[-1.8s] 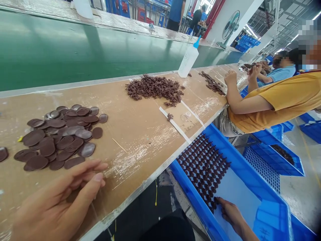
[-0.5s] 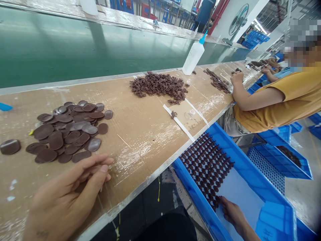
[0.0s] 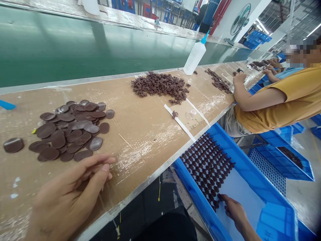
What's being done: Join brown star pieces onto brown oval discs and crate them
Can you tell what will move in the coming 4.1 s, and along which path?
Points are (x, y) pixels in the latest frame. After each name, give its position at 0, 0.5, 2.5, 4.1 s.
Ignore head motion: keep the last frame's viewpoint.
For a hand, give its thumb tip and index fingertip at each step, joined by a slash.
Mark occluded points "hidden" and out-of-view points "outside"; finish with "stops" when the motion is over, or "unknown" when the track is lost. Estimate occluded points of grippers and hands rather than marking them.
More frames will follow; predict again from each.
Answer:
left hand: (104, 168)/(102, 154) (105, 167)/(107, 155) (76, 154)/(83, 140) (75, 159)/(85, 150)
right hand: (222, 193)/(222, 199) (219, 193)/(220, 201) (169, 132)/(168, 134) (142, 92)/(146, 91)

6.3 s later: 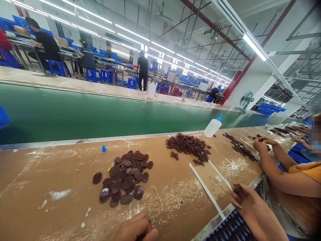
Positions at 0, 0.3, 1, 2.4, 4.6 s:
brown star-shaped plastic piece: (237, 189) (225, 182) (223, 181) (227, 179) hidden
right hand: (238, 185)/(236, 187) (223, 177)/(224, 178) (220, 177)/(223, 177) (226, 177)/(227, 175) unknown

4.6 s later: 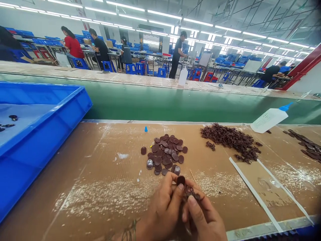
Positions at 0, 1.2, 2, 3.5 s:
brown star-shaped plastic piece: hidden (184, 190) (188, 193) (192, 193)
brown oval disc: (181, 181) (178, 189) (182, 194) (184, 194)
left hand: (184, 186)/(184, 189) (182, 193)/(184, 191) (188, 198)/(192, 193) (188, 203)/(191, 192)

